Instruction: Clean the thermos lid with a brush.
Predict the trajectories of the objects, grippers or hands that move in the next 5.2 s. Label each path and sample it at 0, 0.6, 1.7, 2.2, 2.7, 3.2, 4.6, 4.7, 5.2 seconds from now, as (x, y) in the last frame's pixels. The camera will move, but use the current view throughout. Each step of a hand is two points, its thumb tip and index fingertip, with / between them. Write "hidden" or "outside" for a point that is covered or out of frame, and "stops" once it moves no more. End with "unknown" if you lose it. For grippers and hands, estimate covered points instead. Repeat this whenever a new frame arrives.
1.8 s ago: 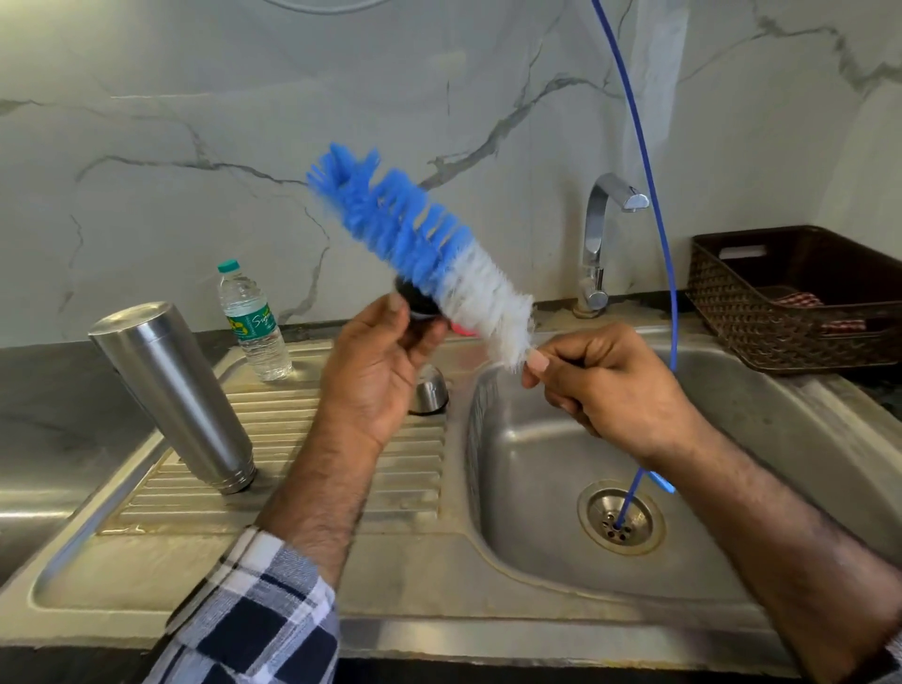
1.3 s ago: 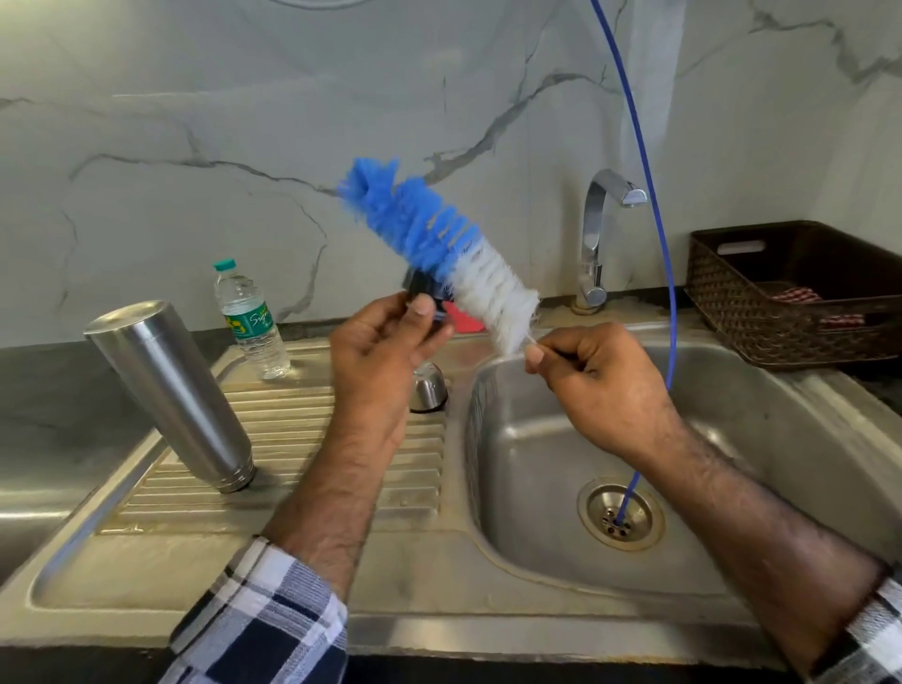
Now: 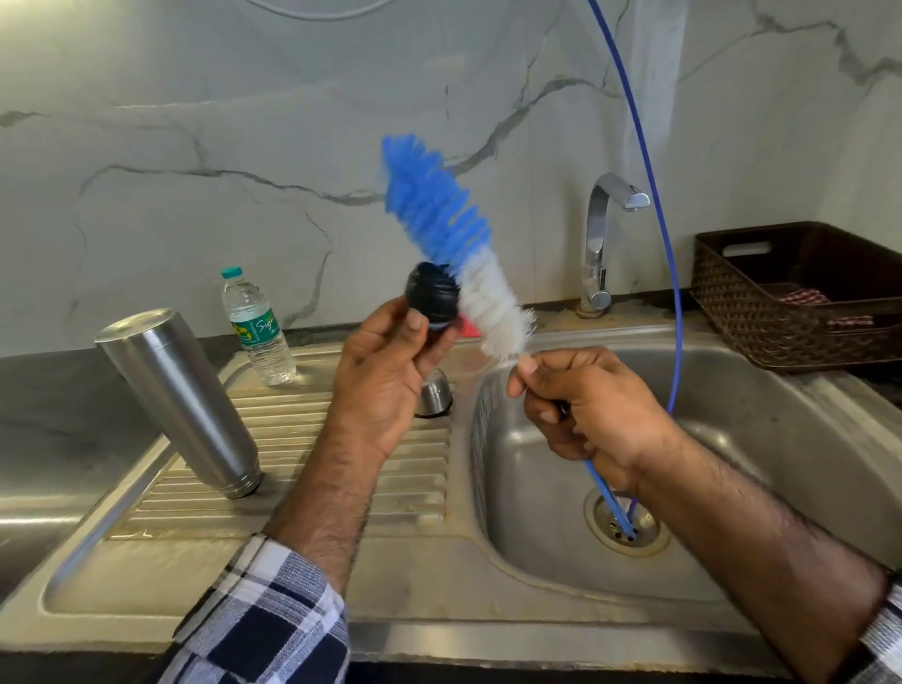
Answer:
blue and white bottle brush: (489, 300) (507, 343) (526, 363) (515, 338) (509, 327) (496, 326) (497, 307) (502, 323) (504, 309)
black thermos stopper: (433, 295) (393, 324) (439, 375) (461, 354) (443, 327) (448, 341) (455, 324) (428, 311) (470, 335)
left hand: (420, 317)/(434, 298) (386, 306)/(412, 325) (445, 363)/(442, 374) (454, 341)/(474, 352) (444, 327)/(428, 323) (464, 344)/(449, 330) (430, 323)/(453, 312) (404, 313)/(420, 297) (446, 330)/(462, 325)
right hand: (524, 365)/(514, 396) (556, 384)/(562, 416) (579, 398)/(585, 424) (560, 374)/(568, 404) (546, 364)/(557, 400) (535, 368)/(546, 400) (532, 354)/(533, 394) (542, 365)/(548, 405) (538, 353)/(543, 388)

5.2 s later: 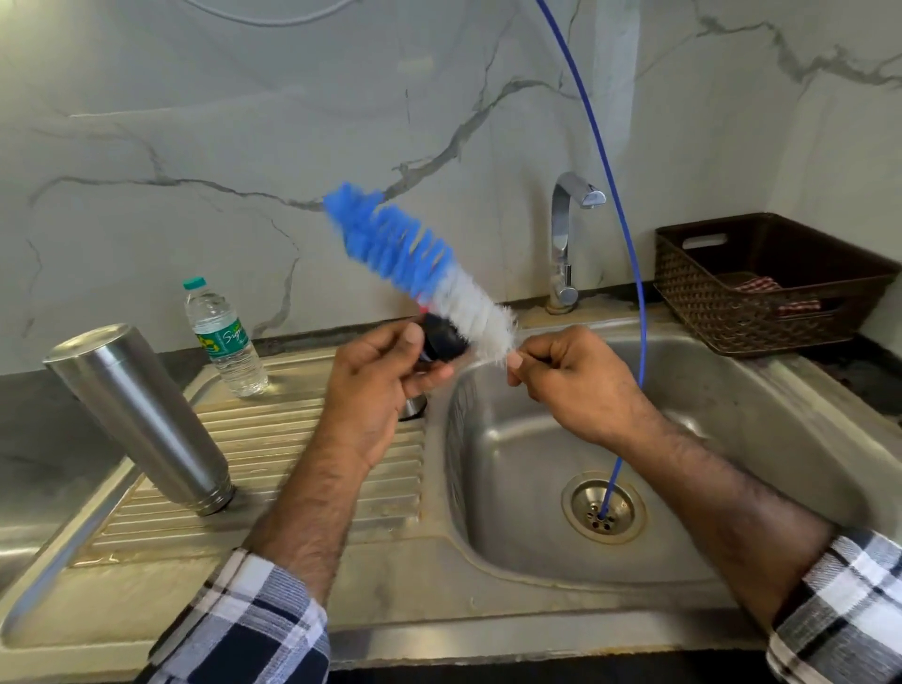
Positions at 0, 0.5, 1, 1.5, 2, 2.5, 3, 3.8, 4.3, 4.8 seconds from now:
blue and white bottle brush: (471, 310) (469, 316) (465, 333) (471, 299) (469, 332) (487, 309) (493, 281) (486, 277) (461, 318) (463, 324)
black thermos stopper: (440, 337) (422, 329) (404, 337) (443, 341) (389, 318) (415, 326) (475, 349) (496, 351) (389, 323) (394, 328)
left hand: (415, 333)/(431, 327) (399, 323)/(416, 330) (388, 327)/(400, 334) (418, 336)/(446, 338) (377, 323)/(404, 309) (390, 324)/(411, 318) (460, 369)/(461, 340) (485, 381)/(473, 327) (406, 334)/(384, 304) (417, 341)/(393, 306)
right hand: (507, 351)/(512, 386) (506, 359)/(511, 390) (505, 371)/(515, 400) (506, 345)/(507, 381) (509, 375)/(514, 414) (525, 350)/(526, 387) (496, 340)/(516, 376) (531, 333)/(513, 363) (522, 375)/(515, 377) (513, 381)/(511, 377)

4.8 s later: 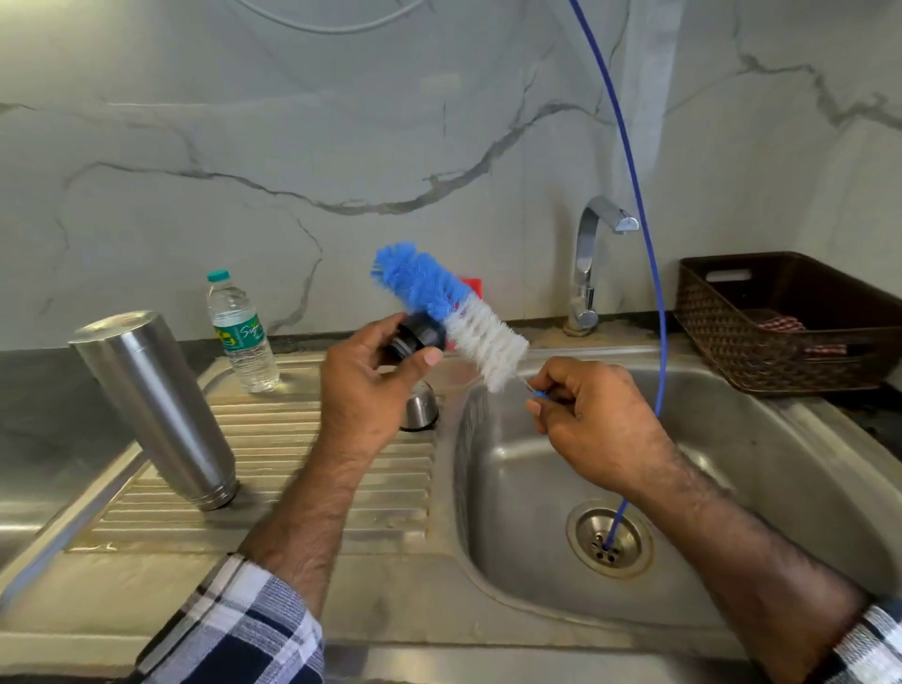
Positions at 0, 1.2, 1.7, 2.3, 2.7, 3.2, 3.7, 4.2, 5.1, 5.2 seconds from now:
blue and white bottle brush: (485, 338) (485, 319) (479, 320) (480, 336) (477, 337) (467, 309) (522, 291) (570, 298) (457, 351) (450, 357)
black thermos stopper: (416, 337) (433, 338) (414, 321) (410, 337) (407, 324) (452, 358) (494, 369) (524, 400) (332, 423) (329, 431)
left hand: (437, 352)/(416, 315) (444, 357)/(428, 320) (418, 338)/(404, 307) (384, 321)/(435, 324) (379, 321)/(426, 318) (438, 342)/(456, 345) (478, 375)/(481, 345) (505, 405)/(517, 361) (351, 449)/(336, 406) (346, 453)/(335, 414)
right hand: (532, 400)/(530, 396) (535, 388)/(532, 390) (530, 390)/(529, 397) (537, 397)/(542, 406) (531, 402)/(538, 412) (514, 376)/(514, 386) (549, 351)/(542, 357) (538, 364)/(537, 383) (493, 400)/(487, 398) (489, 402)/(490, 396)

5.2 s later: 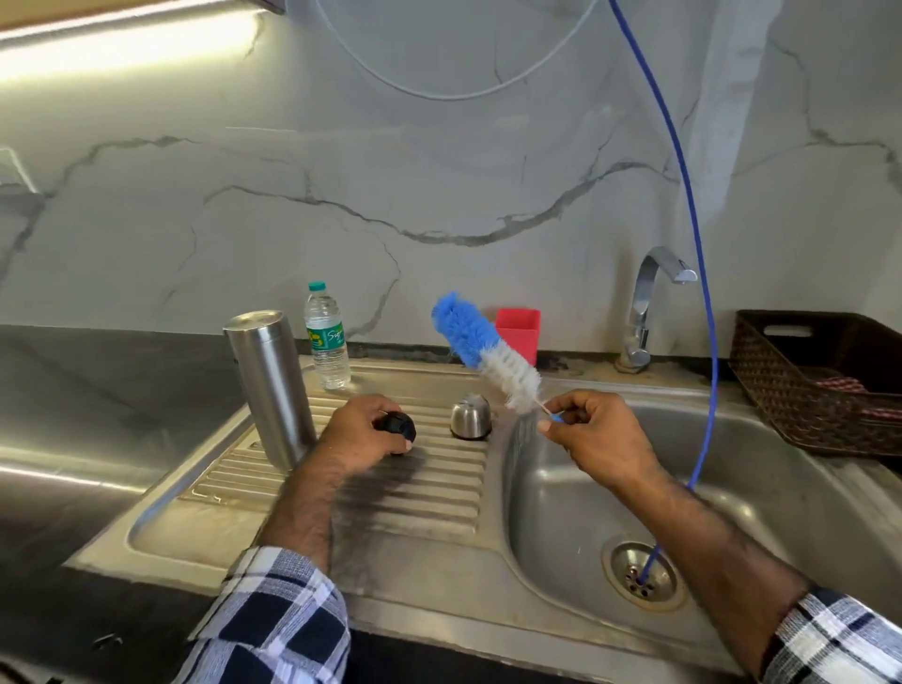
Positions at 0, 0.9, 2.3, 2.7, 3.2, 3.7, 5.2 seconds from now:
blue and white bottle brush: (510, 375) (564, 261) (523, 288) (532, 280) (542, 263) (544, 259) (554, 365)
steel thermos cup lid: (471, 416) (487, 391) (481, 380) (477, 408) (474, 389) (484, 359) (478, 346)
left hand: (409, 451)/(401, 415) (501, 389)/(472, 372) (496, 400)/(480, 358) (487, 426)/(480, 392) (491, 406)/(467, 364) (494, 382)/(476, 354) (494, 361)/(473, 335)
right hand: (541, 420)/(543, 414) (609, 238)/(610, 224) (540, 232)/(537, 231) (554, 220)/(551, 219) (566, 205)/(566, 197) (569, 203)/(570, 194) (606, 405)/(597, 390)

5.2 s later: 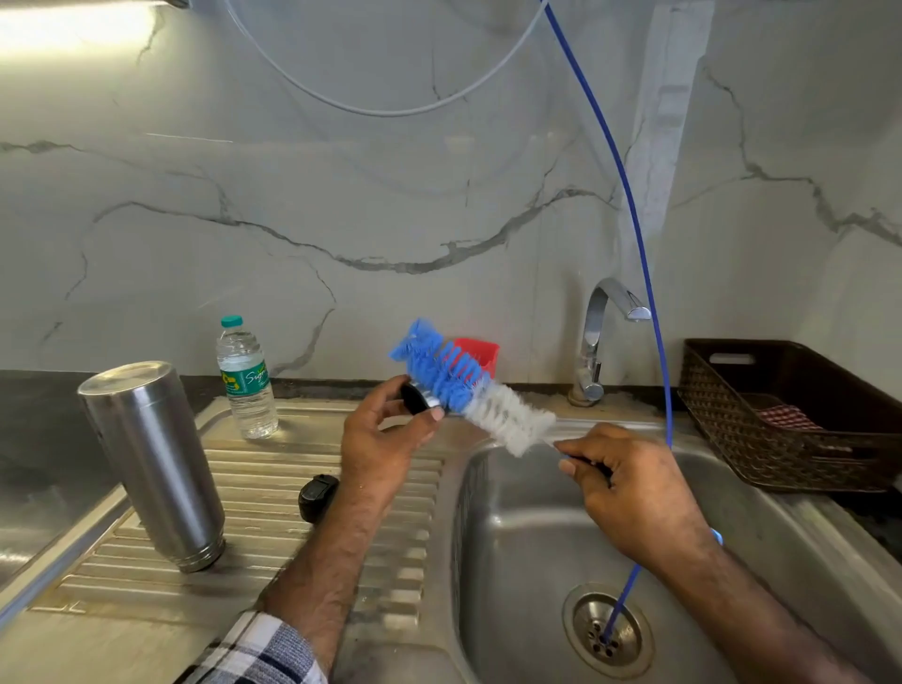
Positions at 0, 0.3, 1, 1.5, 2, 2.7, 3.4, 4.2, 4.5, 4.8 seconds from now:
blue and white bottle brush: (507, 416) (507, 438) (525, 436) (512, 424) (522, 433) (508, 420) (512, 393) (500, 413) (499, 407) (505, 413)
steel thermos cup lid: (421, 398) (405, 401) (408, 393) (433, 409) (421, 400) (435, 409) (464, 391) (438, 411) (458, 427) (468, 437)
left hand: (440, 411)/(416, 380) (432, 414)/(413, 384) (432, 412)/(399, 375) (445, 432)/(428, 387) (411, 428)/(423, 388) (407, 395)/(458, 412) (463, 411)/(466, 398) (449, 414)/(428, 402) (472, 427)/(452, 417) (481, 443)/(463, 419)
right hand: (566, 461)/(554, 444) (569, 477)/(559, 461) (588, 477)/(578, 469) (570, 465)/(561, 456) (587, 473)/(576, 479) (567, 471)/(554, 472) (552, 458)/(541, 458) (555, 469)/(545, 459) (556, 461)/(548, 449) (565, 460)/(554, 447)

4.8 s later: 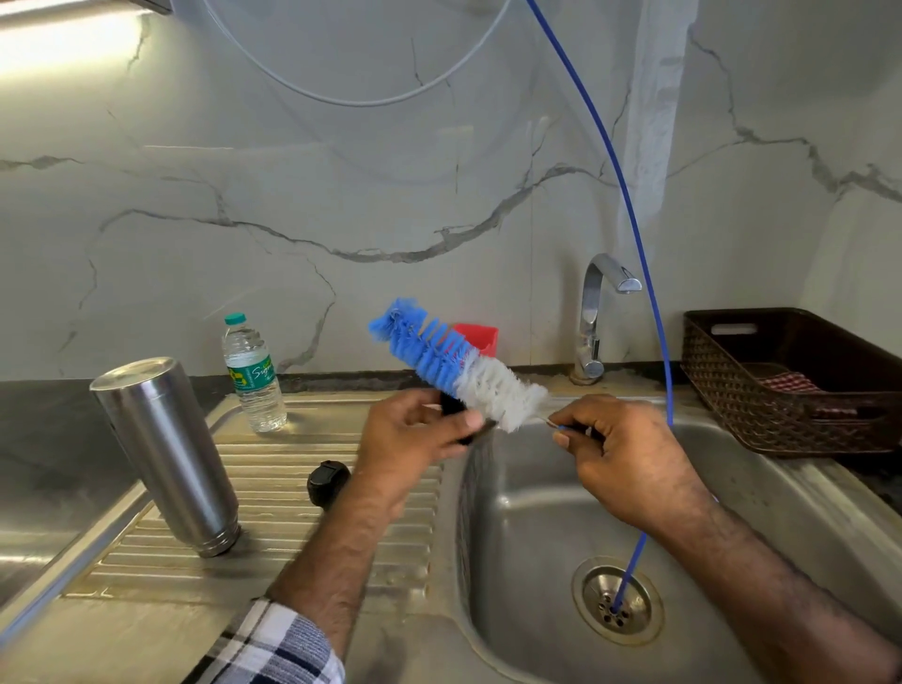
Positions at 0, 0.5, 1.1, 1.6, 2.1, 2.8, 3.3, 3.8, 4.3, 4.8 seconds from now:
blue and white bottle brush: (499, 391) (488, 382) (499, 374) (502, 366) (495, 389) (516, 373) (508, 391) (500, 385) (515, 377) (519, 367)
steel thermos cup lid: (464, 416) (465, 409) (423, 364) (463, 384) (423, 376) (465, 387) (445, 395) (458, 403) (507, 429) (472, 390)
left hand: (476, 420)/(459, 399) (450, 394)/(462, 399) (406, 374)/(444, 365) (436, 379)/(484, 373) (408, 372)/(429, 374) (451, 384)/(459, 382) (463, 409)/(438, 372) (479, 427)/(455, 372) (492, 461)/(488, 393) (458, 403)/(481, 375)
right hand: (560, 433)/(549, 420) (549, 433)/(539, 421) (546, 433)/(543, 441) (539, 429)/(536, 442) (548, 445)/(549, 456) (556, 429)/(559, 442) (555, 442)/(558, 451) (546, 437)/(549, 447) (568, 426)/(572, 442) (562, 440)/(551, 444)

